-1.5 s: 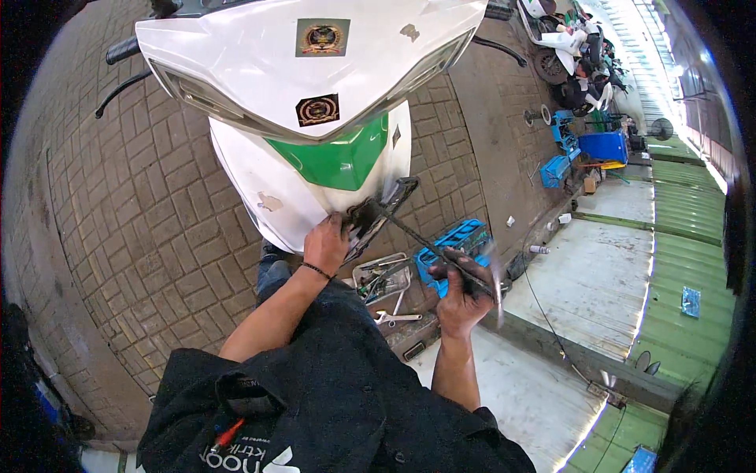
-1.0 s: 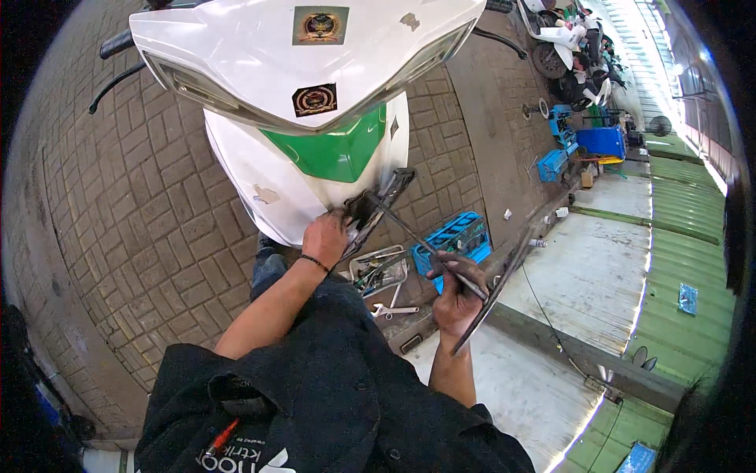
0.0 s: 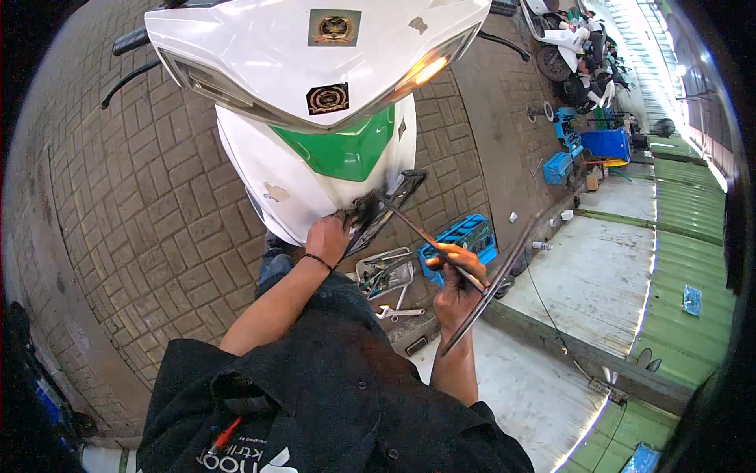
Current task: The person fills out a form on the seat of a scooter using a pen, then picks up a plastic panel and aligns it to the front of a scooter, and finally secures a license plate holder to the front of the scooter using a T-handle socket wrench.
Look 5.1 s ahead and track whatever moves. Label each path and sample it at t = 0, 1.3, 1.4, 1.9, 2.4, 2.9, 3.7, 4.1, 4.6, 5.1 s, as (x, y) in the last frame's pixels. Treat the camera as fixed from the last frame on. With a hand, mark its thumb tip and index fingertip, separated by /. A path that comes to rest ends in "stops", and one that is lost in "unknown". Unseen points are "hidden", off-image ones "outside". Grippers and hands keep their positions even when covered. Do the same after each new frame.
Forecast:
T-handle socket wrench: (437, 246) (440, 235) (437, 237) (434, 236) (434, 239) (434, 265) (423, 270) (414, 272) (416, 268) (423, 255)
left hand: (352, 219)/(343, 221) (353, 228)/(351, 228) (355, 229)/(354, 231) (357, 233)/(358, 237) (358, 228)/(352, 233) (355, 220)/(344, 226) (350, 215)/(338, 222) stops
right hand: (438, 264)/(449, 255) (466, 256)/(478, 244) (465, 262)/(475, 249) (466, 261)/(482, 249) (467, 258)/(471, 254) (455, 290)/(466, 284) (442, 295)/(450, 289) (426, 296)/(433, 288) (426, 285)/(438, 275) (436, 269)/(449, 255)

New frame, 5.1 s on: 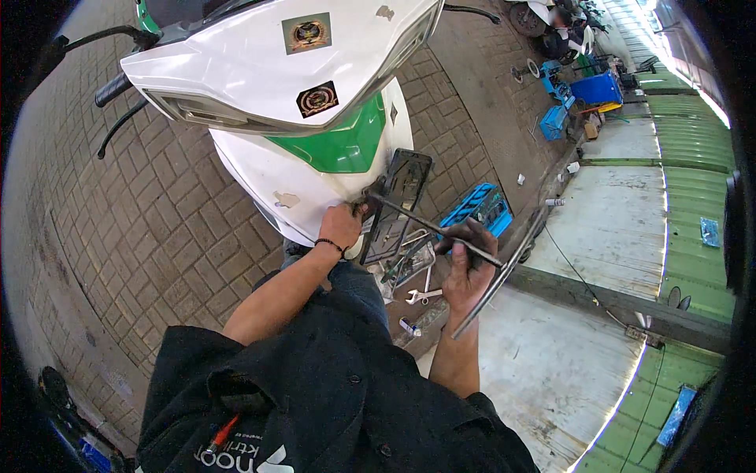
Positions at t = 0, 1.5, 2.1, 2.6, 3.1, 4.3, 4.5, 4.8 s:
T-handle socket wrench: (439, 231) (461, 233) (460, 234) (452, 234) (450, 229) (372, 271) (279, 297) (261, 307)
left hand: (365, 207)/(351, 217) (458, 243)/(463, 230) (455, 245)/(455, 224) (448, 245)/(446, 225) (444, 231)/(441, 220) (344, 280)/(338, 271) (258, 307)/(256, 299) (246, 318)/(241, 316)
right hand: (455, 241)/(465, 226) (478, 249)/(504, 218) (472, 243)/(496, 212) (472, 249)/(475, 240) (469, 241)/(474, 229) (450, 240)/(445, 237) (417, 211)/(415, 212) (391, 189)/(391, 195)

